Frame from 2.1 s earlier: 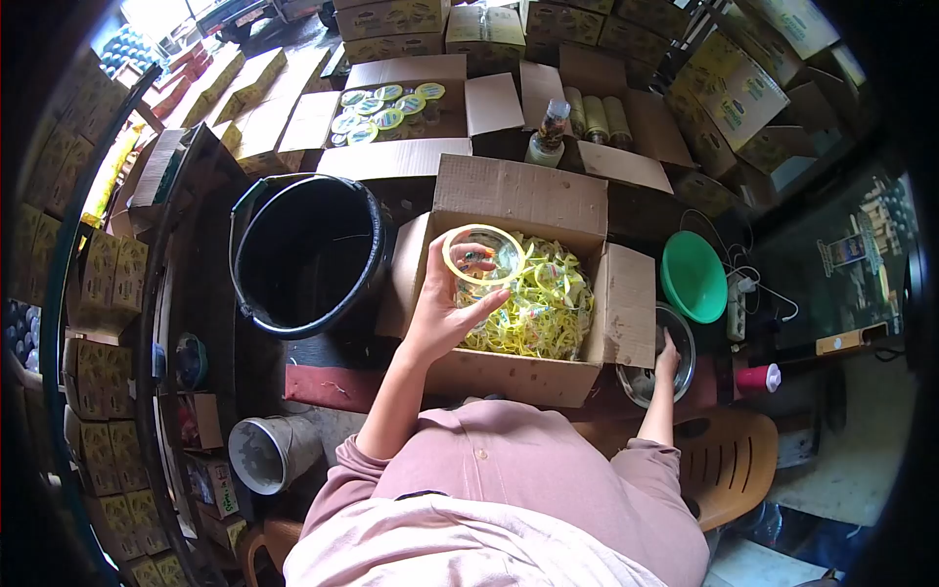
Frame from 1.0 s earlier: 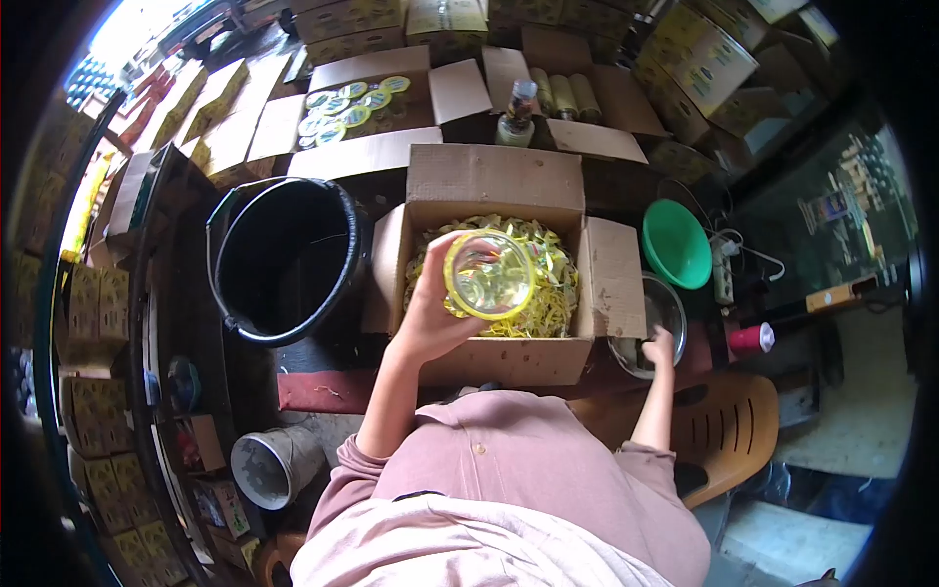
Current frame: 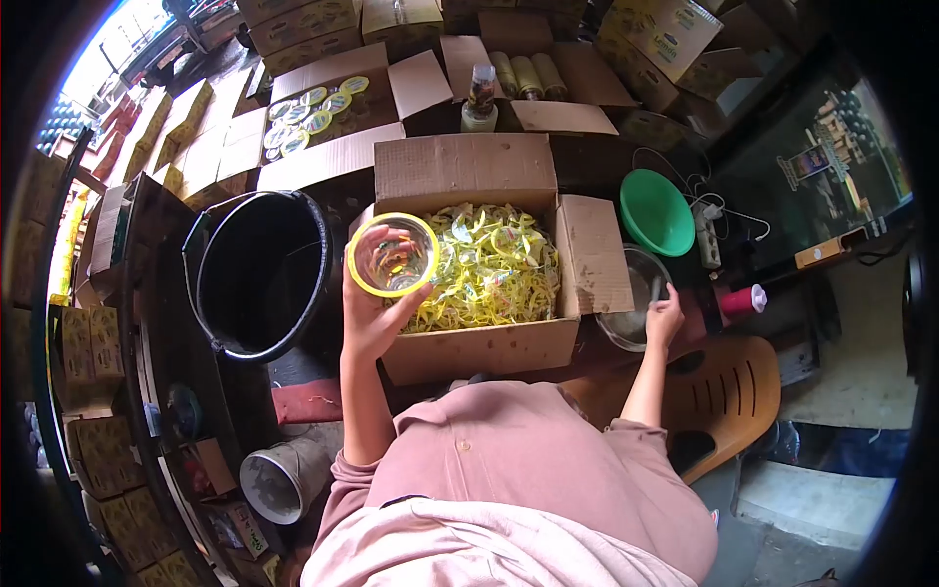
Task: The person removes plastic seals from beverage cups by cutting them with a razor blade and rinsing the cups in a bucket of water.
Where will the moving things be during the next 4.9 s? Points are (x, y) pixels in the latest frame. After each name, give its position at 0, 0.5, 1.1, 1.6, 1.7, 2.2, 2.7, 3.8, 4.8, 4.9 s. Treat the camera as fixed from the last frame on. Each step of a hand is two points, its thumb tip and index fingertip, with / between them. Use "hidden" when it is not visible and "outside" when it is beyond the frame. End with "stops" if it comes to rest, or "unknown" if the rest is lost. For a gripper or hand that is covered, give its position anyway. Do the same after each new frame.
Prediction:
clear plastic cup with yellow rim: (395, 257) (302, 291) (274, 363) (272, 312) (277, 298) (285, 245) (479, 58) (457, 61) hidden hidden
flat metal blade: (654, 291) (658, 271) (383, 318) stops
stack of nested yellow-rimmed cups: (480, 101) (480, 101) (480, 101) (480, 101) (480, 101) (480, 101) (480, 101) (480, 101) (545, 119) (537, 119)
left hand: (429, 287)/(385, 230) (331, 300)/(280, 261) (312, 370)/(257, 338) (270, 316)/(246, 285) (260, 312)/(261, 278) (212, 349)/(204, 340) (248, 298)/(228, 291) stops
right hand: (653, 308)/(663, 288) (651, 272)/(682, 256) (382, 321)/(384, 289) (331, 317)/(320, 305) (327, 304)/(322, 275) (319, 252)/(311, 214) (484, 47)/(494, 32) (413, 133)/(439, 77) (588, 117)/(593, 120) (580, 109)/(586, 111)

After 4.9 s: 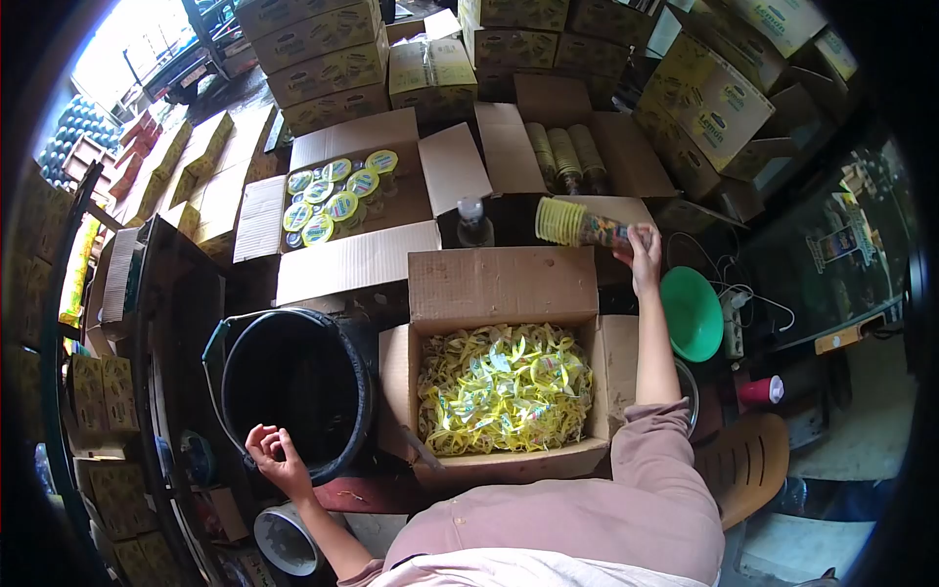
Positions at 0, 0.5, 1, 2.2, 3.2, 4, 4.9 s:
stack of nested yellow-rimmed cups: (582, 227) (442, 187) (483, 190) (492, 218) (549, 195) (483, 203) (457, 214)
left hand: (280, 433)/(263, 425) (276, 436)/(253, 432) (275, 434)/(254, 429) (276, 431)/(257, 426) (288, 423)/(261, 418) (479, 219)/(445, 181) (434, 198)/(426, 195)
right hand: (632, 227)/(636, 225) (422, 168)/(418, 139) (481, 159)/(483, 135) (482, 228)/(497, 207) (539, 196)/(544, 188) (481, 223)/(486, 191) (522, 187)/(513, 209)

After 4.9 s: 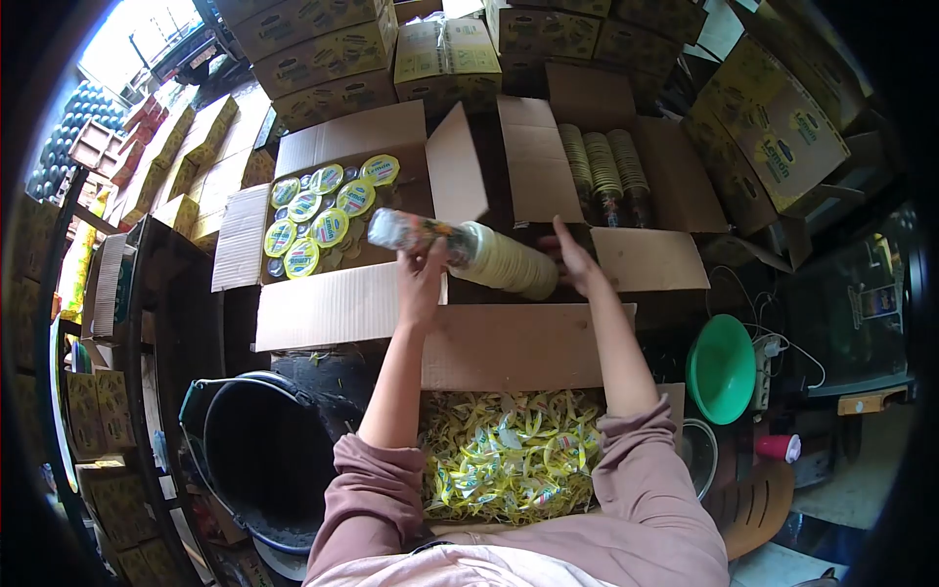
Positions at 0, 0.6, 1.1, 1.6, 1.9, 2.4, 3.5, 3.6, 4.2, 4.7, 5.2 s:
flat metal blade: (415, 523) (415, 523) (415, 523) (415, 523) (415, 523) (415, 523) (415, 523) (415, 523) (411, 509) (276, 559) (239, 532)
stack of nested yellow-rimmed cups: (469, 252) (553, 186) (602, 176) stops
beverage cup with yellow lemon seal: (380, 170) (380, 170) (380, 170) (380, 170) (380, 170) (381, 180) outside outside (241, 546) (253, 509) (253, 511)
left hand: (439, 239)/(429, 229) (479, 185)/(428, 166) (441, 492)/(356, 438) (272, 530)/(240, 523) (275, 527)/(242, 519) (278, 521)/(246, 514) outside outside (273, 549)/(224, 531) (284, 517)/(236, 492) (280, 519)/(234, 491)
right hand: (555, 220)/(540, 241) (620, 269)/(608, 259) (617, 193)/(614, 198) (518, 136)/(558, 119) (377, 208)/(359, 173) (398, 194)/(372, 163) outside (426, 580)/(442, 532) (417, 520)/(421, 497) (304, 565)/(280, 555) (264, 546)/(249, 532)

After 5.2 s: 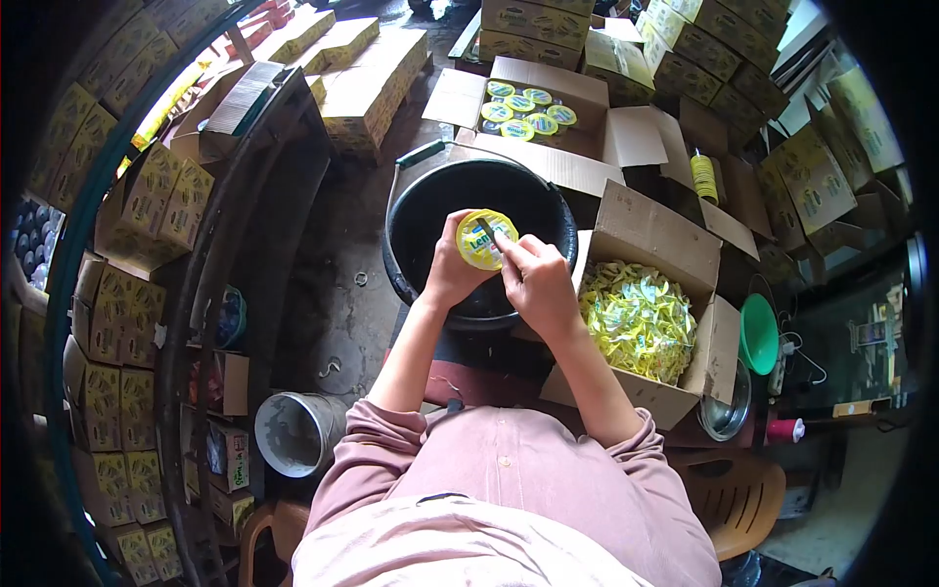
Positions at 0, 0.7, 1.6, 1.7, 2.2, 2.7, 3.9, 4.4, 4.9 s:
flat metal blade: (491, 235) (504, 251) (507, 241) (506, 243) (505, 248) (506, 255) (565, 287) stops
beverage cup with yellow lemon seal: (486, 241) (487, 241) (499, 251) (501, 251) (501, 252) (502, 255) (454, 256) (451, 246) (451, 209)
left hand: (507, 259)/(477, 214) (510, 260)/(479, 213) (511, 277)/(470, 196) (511, 280)/(471, 196) (510, 281)/(472, 195) (514, 278)/(472, 195) (472, 263)/(503, 200) (472, 268)/(489, 219) (473, 230)/(488, 184)
right hand: (507, 262)/(502, 240) (523, 283)/(511, 257) (541, 248)/(515, 244) (540, 248)/(513, 245) (533, 257)/(507, 250) (530, 259)/(507, 259) (579, 306)/(575, 287) stops

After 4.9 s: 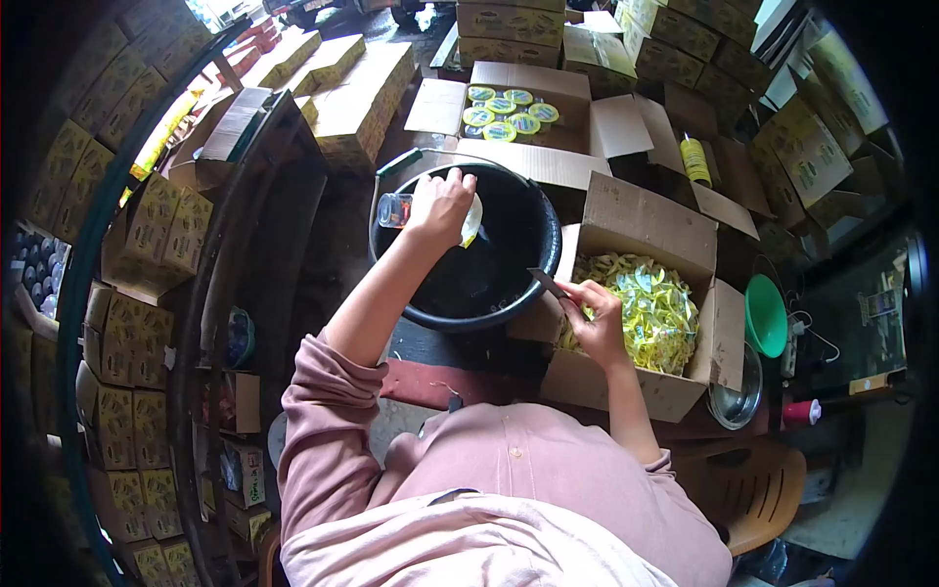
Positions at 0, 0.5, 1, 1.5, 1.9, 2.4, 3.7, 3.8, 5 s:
flat metal blade: (549, 285) (562, 273) (573, 276) (602, 307) (646, 346) (663, 364) (651, 353) (654, 352) (679, 285)
beverage cup with yellow lemon seal: (428, 214) (421, 244) (418, 261) (443, 241) (453, 281) (446, 292) (455, 295) (461, 288) (544, 223)
left hand: (452, 233)/(463, 186) (442, 264)/(439, 222) (443, 282)/(431, 246) (468, 246)/(442, 217) (466, 310)/(430, 256) (441, 311)/(428, 285) (457, 321)/(432, 306) (463, 312)/(436, 294) (564, 237)/(534, 200)
right hand: (567, 303)/(559, 282) (580, 293)/(577, 269) (584, 295)/(584, 272) (613, 329)/(615, 302) (654, 366)/(658, 347) (668, 383)/(671, 366) (658, 372)/(660, 354) (660, 371)/(664, 353) (676, 300)/(680, 286)

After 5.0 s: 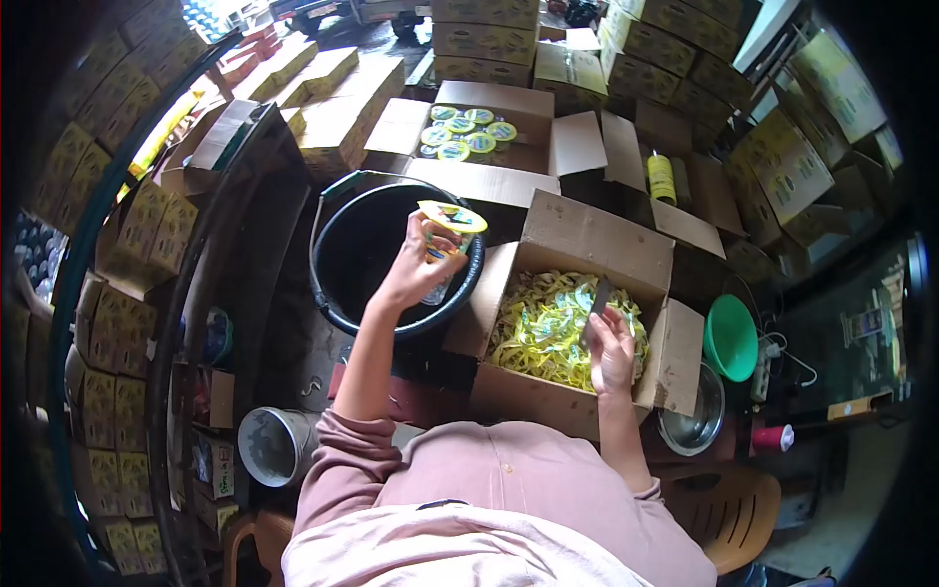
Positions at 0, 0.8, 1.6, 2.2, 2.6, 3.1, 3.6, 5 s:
flat metal blade: (599, 304) (637, 332) (671, 342) (662, 342) (660, 348) (664, 357) (675, 342) (673, 323)
beverage cup with yellow lemon seal: (446, 242) (617, 336) (646, 348) (636, 346) (629, 353) (641, 372) (656, 341) (650, 334)
left hand: (463, 255)/(439, 220) (611, 376)/(615, 307) (647, 381)/(647, 328) (639, 383)/(639, 335) (633, 389)/(637, 342) (635, 408)/(653, 389) (646, 377)/(642, 318) (640, 366)/(638, 312)
right hand: (594, 319)/(601, 305) (659, 348)/(656, 335) (686, 345)/(688, 330) (669, 348)/(681, 326) (667, 352)/(678, 330) (667, 353)/(681, 332) (677, 332)/(691, 308) (679, 331)/(691, 305)

